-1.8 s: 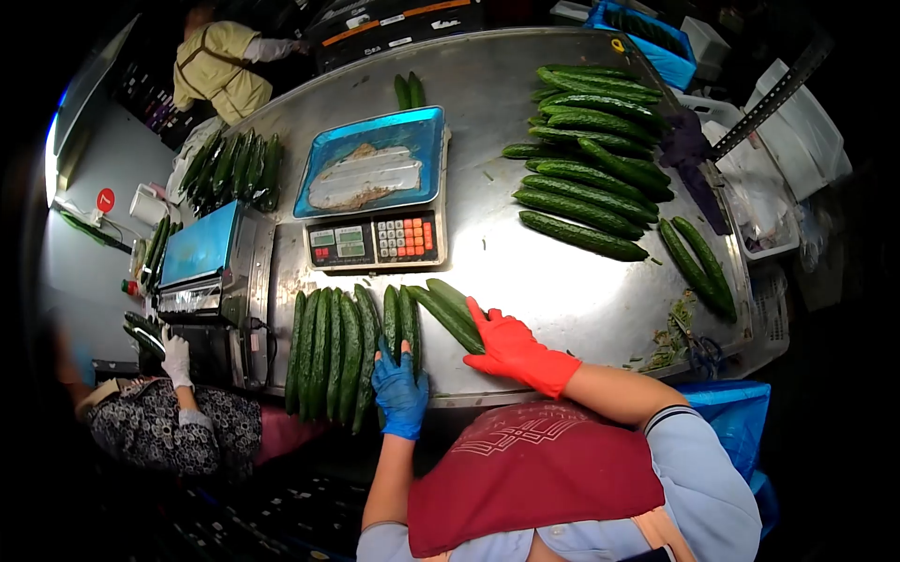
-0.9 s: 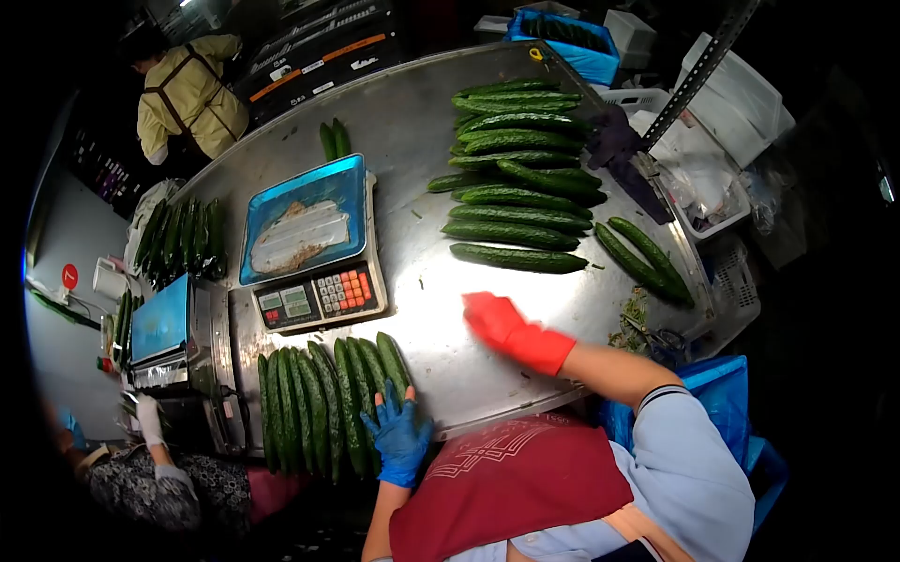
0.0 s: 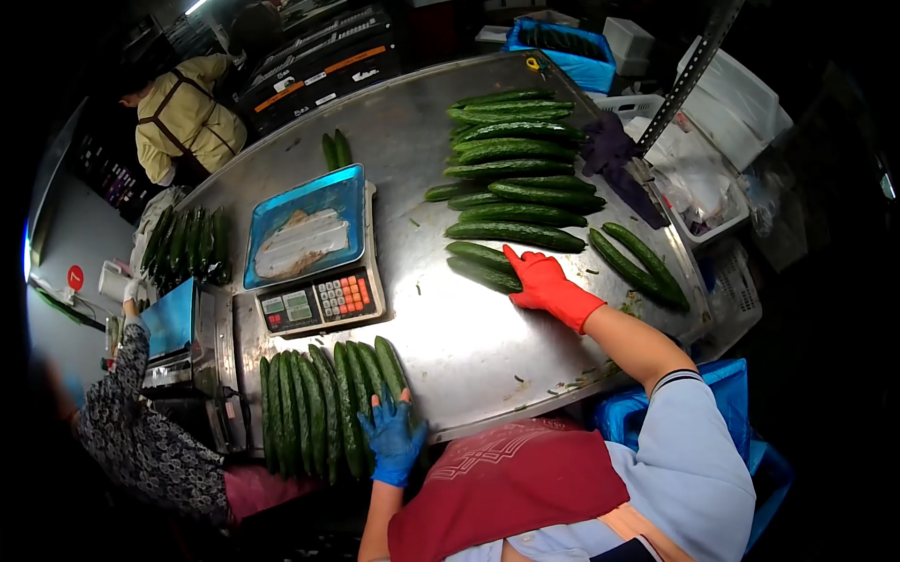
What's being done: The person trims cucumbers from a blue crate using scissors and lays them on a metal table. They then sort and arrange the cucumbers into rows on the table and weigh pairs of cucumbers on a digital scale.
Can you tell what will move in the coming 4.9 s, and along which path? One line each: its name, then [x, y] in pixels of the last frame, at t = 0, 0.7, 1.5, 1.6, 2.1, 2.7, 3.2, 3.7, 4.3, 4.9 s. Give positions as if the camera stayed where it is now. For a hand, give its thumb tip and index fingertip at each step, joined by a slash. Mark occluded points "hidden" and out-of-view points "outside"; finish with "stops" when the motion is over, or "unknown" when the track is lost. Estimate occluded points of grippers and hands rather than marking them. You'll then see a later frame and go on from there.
pair of green cucumbers: [488, 267] [465, 330] [442, 369] [430, 371] [434, 368] [428, 367] [433, 362] stops
curved green cucumber: [626, 268] [626, 268] [626, 268] [626, 268] [626, 268] [626, 268] [611, 258] [493, 251] [505, 292] [477, 339]
green cucumber: hidden [513, 235] [513, 235] [513, 235] [513, 235] [513, 235] [513, 235] [513, 235] [497, 262] [476, 313]
left hand: [426, 423]/[404, 391] [466, 357]/[486, 348] [452, 384]/[452, 376] [446, 387]/[434, 374] [452, 393]/[441, 378] [433, 395]/[402, 364] [457, 393]/[419, 363] [459, 394]/[427, 369] [460, 391]/[430, 368] [445, 384]/[412, 362]
right hand: [515, 299]/[510, 248] [512, 291]/[496, 289] [476, 331]/[466, 341] [477, 346]/[469, 357] [491, 328]/[482, 326] [550, 270]/[544, 260] [616, 271]/[615, 250] [504, 252]/[497, 230] [522, 276]/[511, 247] [491, 362]/[483, 299]

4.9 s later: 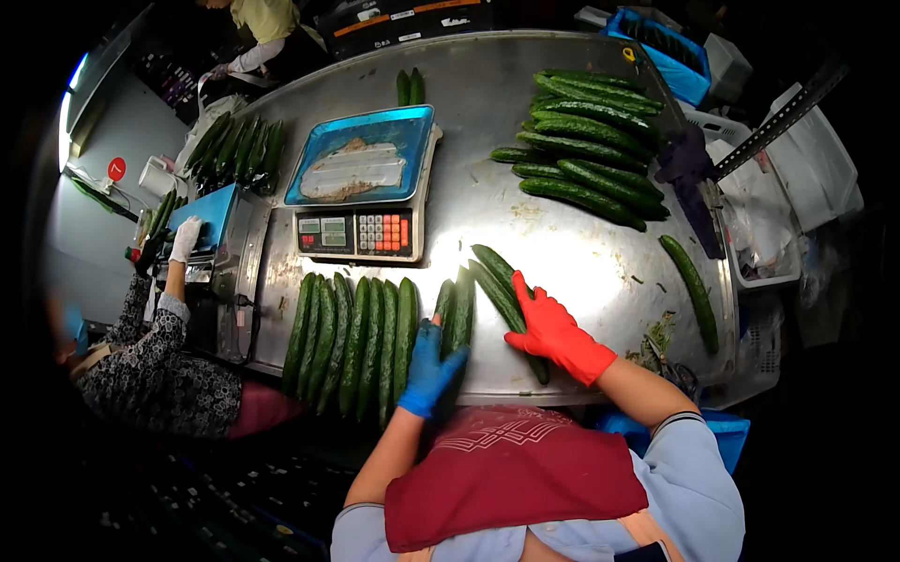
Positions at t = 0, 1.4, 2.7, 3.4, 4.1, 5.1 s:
pair of green cucumbers: [454, 320] [418, 336] [383, 333] [384, 325] stops
curved green cucumber: [505, 312] [451, 341] [410, 340] [410, 325] stops
green cucumber: [512, 285] [473, 323] [432, 325] stops
curved green cucumber: [696, 288] [696, 288] [696, 288] [696, 292] [558, 222] [544, 272]
green cucumber: hidden hidden hidden [590, 201] [578, 194] [541, 240]
left hand: [460, 348]/[433, 317] [442, 374]/[424, 339] [390, 366]/[375, 331] [371, 346]/[355, 317] [463, 346]/[462, 316] [540, 295]/[542, 291]
right hand: [512, 340]/[523, 274] [461, 363]/[480, 313] [421, 361]/[436, 315] [676, 273]/[686, 256] [590, 207]/[588, 186] [570, 265]/[558, 240]

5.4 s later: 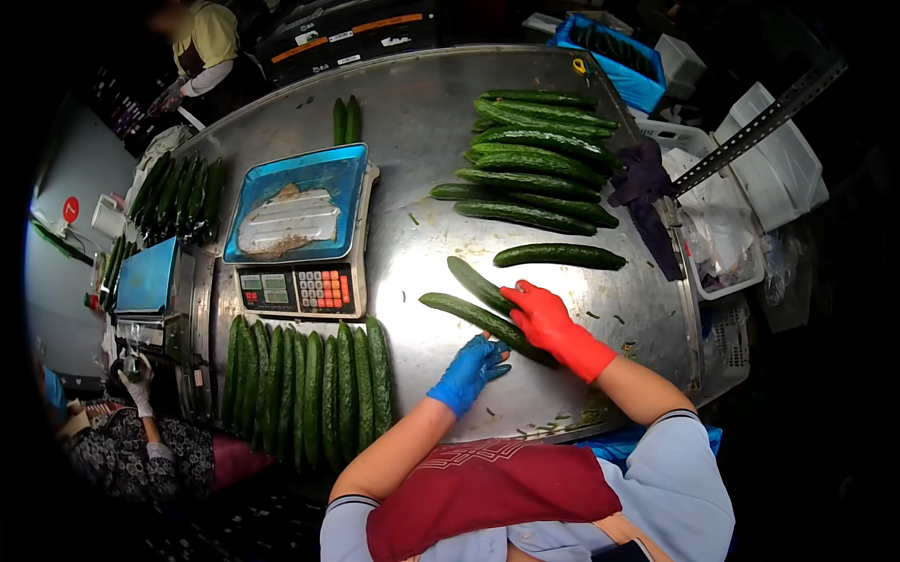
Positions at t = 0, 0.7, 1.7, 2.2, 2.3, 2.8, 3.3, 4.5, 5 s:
curved green cucumber: [487, 322] [487, 329] [461, 318] [501, 332] [504, 335] [479, 333] [420, 370] [421, 367] [422, 376]
green cucumber: [485, 289] [486, 301] [477, 330] [511, 354] [513, 358] [492, 348] [439, 372] [440, 374] [445, 381]
green cucumber: [560, 254] [560, 254] [560, 254] [560, 254] [560, 254] [560, 254] [553, 256] [503, 277] [489, 294]
green cucumber: [526, 215] [526, 215] [526, 215] [526, 215] [526, 215] [526, 215] [526, 215] [499, 255] [494, 275]
left hand: [490, 343]/[492, 333] [491, 347]/[493, 331] [475, 382]/[445, 337] [478, 411]/[464, 351] [476, 413]/[466, 352] [477, 413]/[451, 354] [452, 427]/[404, 386] [455, 424]/[413, 387] [455, 411]/[424, 371]
right hand: [512, 316]/[506, 284] [517, 321]/[503, 297] [495, 352]/[488, 342] [539, 270]/[489, 278] [547, 271]/[498, 276] [547, 268]/[522, 280] [576, 259]/[577, 239] [514, 280]/[508, 237] [501, 322]/[509, 275]

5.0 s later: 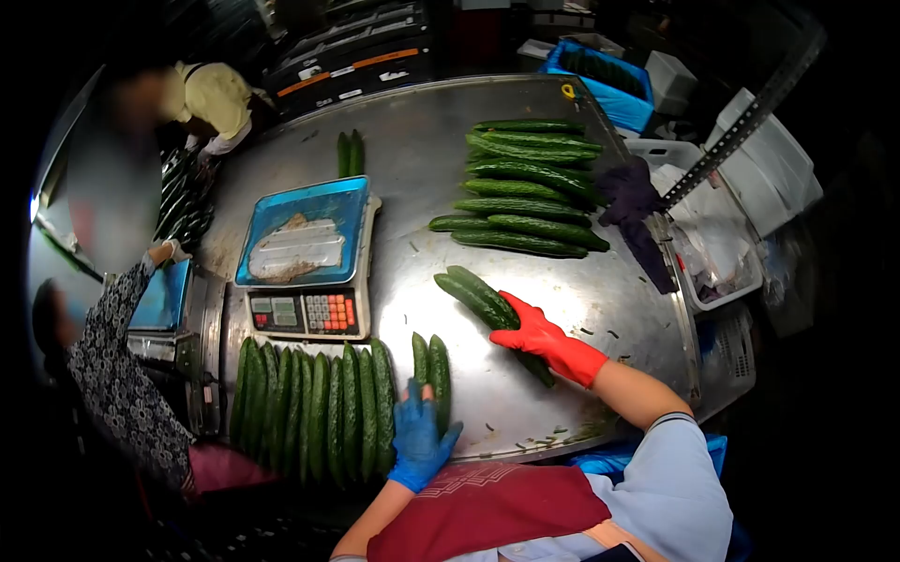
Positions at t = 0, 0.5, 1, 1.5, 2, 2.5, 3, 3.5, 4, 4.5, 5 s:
green cucumber: [440, 385] [440, 385] [440, 385] [440, 385] [440, 385] [440, 385] [440, 385] [440, 385] [444, 379] [443, 377] [459, 418]
green cucumber: [485, 315] [303, 251] [305, 242] [312, 241] [312, 241] [294, 242] [289, 238] [476, 316] [491, 328] stops
green cucumber: [489, 296] [311, 235] [312, 224] [318, 220] [318, 220] [300, 223] [295, 221] [483, 298] [499, 304] [499, 304] [487, 304]
thick green cucumber: hidden hidden hidden hidden hidden hidden hidden [528, 175] [527, 174] [500, 238] [490, 291]
left hand: [453, 424]/[423, 386] [418, 432]/[395, 401] [356, 459]/[348, 438] [332, 461]/[329, 439] [305, 461]/[301, 444] [307, 438]/[304, 421] [331, 411]/[335, 397] [419, 427]/[425, 410] [473, 431]/[482, 410] [485, 411]/[492, 390] [465, 329]/[469, 308]
right hand: [494, 337]/[502, 295] [301, 274]/[311, 238] [285, 231]/[286, 201] [316, 231]/[316, 209] [279, 228]/[284, 207] [290, 257]/[307, 249] [305, 254]/[299, 209] [498, 337]/[501, 291] [552, 184]/[554, 158] [539, 278]/[541, 241] [521, 332]/[522, 301]

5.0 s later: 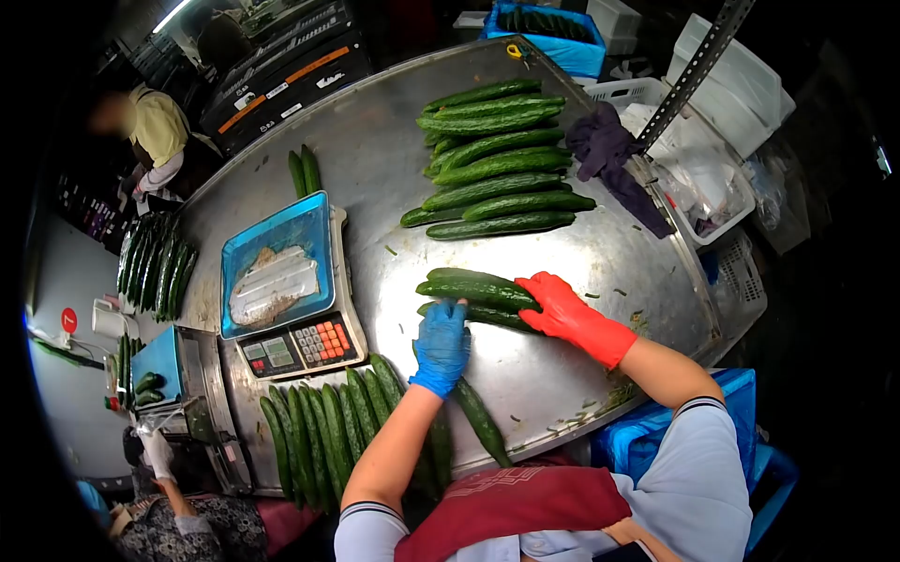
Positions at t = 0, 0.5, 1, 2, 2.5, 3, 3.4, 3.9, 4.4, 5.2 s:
green cucumber: [480, 419] [480, 419] [480, 419] [466, 361] [453, 386] stops
green cucumber: [492, 318] [501, 329] [496, 337] [481, 419] [465, 406] stops
green cucumber: [481, 294] [483, 305] [482, 310] [495, 409] [485, 395] stops
thick green cucumber: [481, 278] [483, 284] [492, 288] [492, 288] [492, 288] [492, 288] [480, 291] [308, 286] [259, 283] [263, 276]
green cucumber: hidden hidden hidden [488, 121] [485, 109] [475, 259] [477, 271] [291, 276] [245, 277] [250, 267]
left hand: [465, 325]/[463, 302] [471, 345]/[467, 319] [488, 362]/[488, 338] [504, 420]/[502, 402] [505, 418]/[502, 402] [505, 419]/[502, 401] [504, 418]/[503, 399] [508, 418]/[504, 402] [364, 502]/[352, 480] [303, 510]/[297, 499]
right hand: [524, 314]/[518, 281] [528, 321]/[513, 281] [527, 360]/[513, 305] [540, 265]/[533, 249] [513, 135]/[503, 114] [512, 269]/[493, 241] [499, 297]/[492, 249] [342, 305]/[314, 250] [257, 289]/[253, 249] [259, 291]/[253, 241]

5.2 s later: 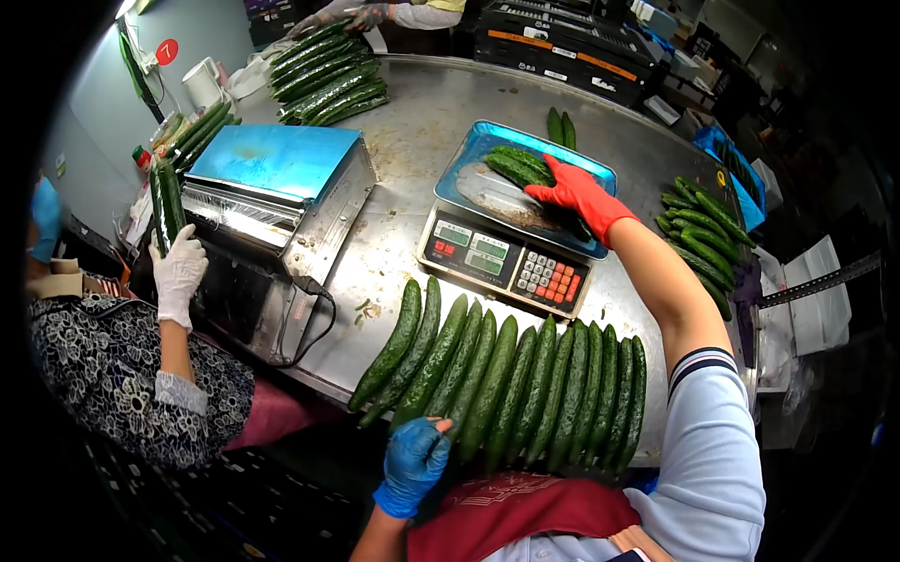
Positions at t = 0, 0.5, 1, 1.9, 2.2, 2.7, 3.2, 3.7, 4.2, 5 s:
thick green cucumber: [527, 183] [518, 177] [613, 240] [673, 352] stops
green cucumber: [534, 167] [525, 162] [624, 223] [683, 341] stops
slender dark green cucumber: [689, 294] [689, 294] [689, 294] [675, 301] [679, 305] [674, 311] [676, 313] [679, 315] [684, 320] [687, 325]
left hand: [451, 440]/[448, 423] [461, 441]/[461, 430] [522, 431]/[523, 419] [624, 443]/[626, 435] [627, 444]/[632, 432] [626, 444]/[627, 432] [610, 444]/[611, 433] [619, 439]/[621, 428] [620, 433]/[624, 421] [652, 427]/[657, 415]
right hand: [529, 192]/[545, 150] [532, 198]/[542, 159] [632, 272]/[645, 220] [707, 322]/[707, 313] [703, 329]/[706, 318] [695, 336]/[694, 321] [697, 339]/[691, 320] [704, 341]/[700, 320] [708, 346]/[701, 331] [714, 351]/[712, 333]

